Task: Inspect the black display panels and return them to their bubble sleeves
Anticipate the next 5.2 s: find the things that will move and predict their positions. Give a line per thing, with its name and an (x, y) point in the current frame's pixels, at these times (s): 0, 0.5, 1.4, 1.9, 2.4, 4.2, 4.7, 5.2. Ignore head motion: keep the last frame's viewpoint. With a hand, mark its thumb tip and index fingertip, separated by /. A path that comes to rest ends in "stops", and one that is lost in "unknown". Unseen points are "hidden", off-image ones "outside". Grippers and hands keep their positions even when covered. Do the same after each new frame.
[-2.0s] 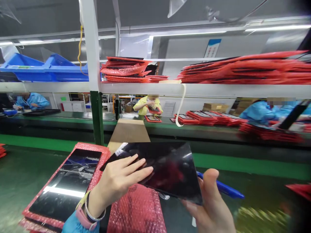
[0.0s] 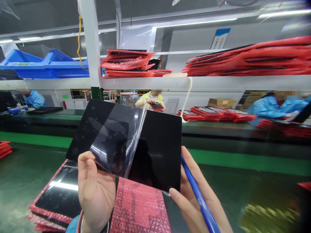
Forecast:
black display panel: (129, 144) (131, 144) (130, 165) (129, 164) (133, 172) (150, 191) (156, 195) (172, 203)
blue pen: (198, 196) (207, 205) (231, 223) outside hidden (253, 219) (281, 225) outside
left hand: (93, 156)/(93, 157) (90, 145)/(90, 146) (89, 145)/(89, 151) (88, 145)/(88, 150) (91, 146)/(91, 151) (117, 167)/(122, 177) (124, 179)/(134, 191) (133, 186)/(131, 170)
right hand: (169, 182)/(180, 149) (178, 199)/(175, 153) (177, 185)/(167, 195) (187, 183)/(164, 198) unknown

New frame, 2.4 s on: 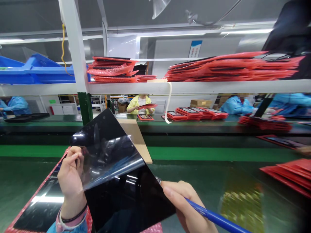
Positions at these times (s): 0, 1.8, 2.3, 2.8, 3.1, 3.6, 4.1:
black display panel: (121, 176) (134, 192) (141, 195) (153, 201) (156, 197) (161, 194) (156, 197)
blue pen: hidden (213, 204) (232, 206) (252, 207) (222, 187) (215, 176) (206, 176)
left hand: (78, 154)/(77, 159) (104, 173)/(108, 182) (111, 184)/(120, 195) (120, 190)/(115, 174) (131, 194)/(89, 166) unknown

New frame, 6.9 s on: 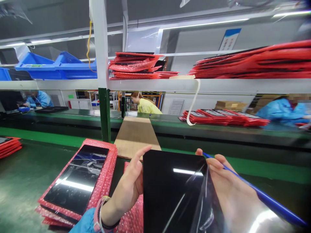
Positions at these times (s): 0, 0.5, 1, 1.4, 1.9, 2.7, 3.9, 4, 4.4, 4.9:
black display panel: (176, 202) (180, 202) (186, 206) (182, 204) (144, 208) (144, 205) (137, 206) (120, 197) (80, 178) (80, 177)
black display panel: hidden hidden hidden hidden hidden hidden hidden (168, 221) (168, 221) (153, 207)
blue pen: (255, 192) (252, 190) (265, 192) (267, 196) (205, 210) (182, 203) (183, 222) (185, 224) (187, 223) (182, 220)
pink bubble sleeve: (133, 214) (133, 214) (133, 214) (133, 214) (133, 214) (148, 204) (139, 212) (121, 207) (84, 183) (82, 179)
left hand: (141, 159)/(149, 147) (165, 206)/(155, 155) (172, 215)/(145, 151) (162, 180)/(162, 158) (138, 169)/(137, 165) (122, 200)/(122, 204) (129, 190)/(131, 175) (112, 178)/(113, 164) (76, 169)/(76, 162) (132, 206)/(131, 192)
right hand: (210, 163)/(216, 160) (209, 166)/(224, 162) (218, 172)/(244, 168) (216, 165)/(237, 163) (187, 191)/(188, 190) (176, 193)/(170, 181) (172, 213)/(165, 203) (173, 214)/(165, 205) (177, 204)/(165, 194) (155, 209)/(168, 222)

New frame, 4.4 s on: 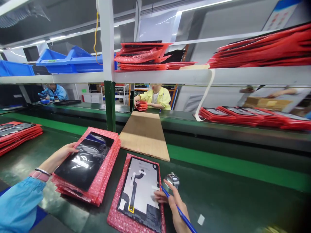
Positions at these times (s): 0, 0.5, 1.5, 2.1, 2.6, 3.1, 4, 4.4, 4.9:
black display panel: (141, 192) (139, 185) (142, 191) hidden (146, 138) (148, 129) (142, 132) (145, 138) (137, 133)
blue pen: (179, 211) (174, 207) (191, 211) (209, 202) (235, 189) (238, 190) (251, 202) (236, 195) (225, 187)
left hand: (82, 151)/(82, 146) (126, 187)/(128, 177) (139, 185)/(139, 175) (130, 156)/(128, 135) (128, 152)/(126, 133) (133, 147)/(129, 131) (134, 147)/(131, 129) (137, 150)/(136, 135) (131, 142)/(130, 127)
right hand: (171, 193)/(161, 183) (150, 194)/(160, 208) (164, 188)/(161, 196) unknown

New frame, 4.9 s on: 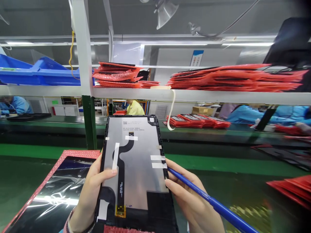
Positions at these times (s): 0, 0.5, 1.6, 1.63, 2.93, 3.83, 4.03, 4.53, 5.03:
black display panel: (136, 172) (135, 169) (144, 150) (149, 155) (150, 167) (113, 154) (114, 153) (118, 159) (120, 170)
blue pen: (211, 201) (201, 193) (212, 191) (212, 190) (218, 202) (175, 197) (177, 199) (194, 203) (211, 217)
left hand: (119, 166)/(116, 147) (119, 168)/(118, 150) (127, 173)/(135, 161) (128, 176)/(139, 162) (108, 154)/(106, 155) (77, 154)/(76, 156) (76, 154)/(76, 156) (80, 153)/(80, 155) (79, 154)/(81, 156)
right hand: (166, 176)/(166, 161) (160, 176)/(163, 160) (193, 167)/(166, 154) (199, 169)/(163, 154) (190, 179)/(168, 173) (157, 192)/(154, 151) (151, 195)/(155, 151) (154, 180)/(151, 164) (165, 181)/(166, 200)

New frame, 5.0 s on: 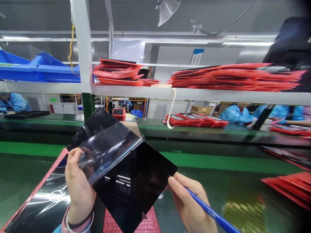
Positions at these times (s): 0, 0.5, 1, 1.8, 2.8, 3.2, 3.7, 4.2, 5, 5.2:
black display panel: (121, 167) (122, 170) (120, 169) (130, 181) (132, 187) (133, 186) (137, 190) (151, 193) (156, 188) (157, 187)
blue pen: (211, 212) (219, 210) (206, 212) (222, 213) (195, 210) (186, 205) (217, 211) (217, 195) (201, 177) (200, 178)
left hand: (80, 151)/(82, 153) (80, 150)/(82, 152) (78, 151)/(80, 152) (90, 154)/(88, 158) (98, 164)/(101, 168) (102, 169)/(105, 176) (101, 181)/(108, 189) (118, 185)/(96, 163) (144, 210)/(118, 168) (143, 212)/(130, 175)
right hand: (166, 177)/(166, 197) (175, 177)/(168, 186) (157, 190)/(158, 202) (168, 180)/(164, 182) (152, 197)/(148, 173) (154, 220)/(168, 178) (173, 192)/(194, 199) (185, 181)/(199, 180) (177, 163)/(184, 160) (175, 164)/(183, 159)

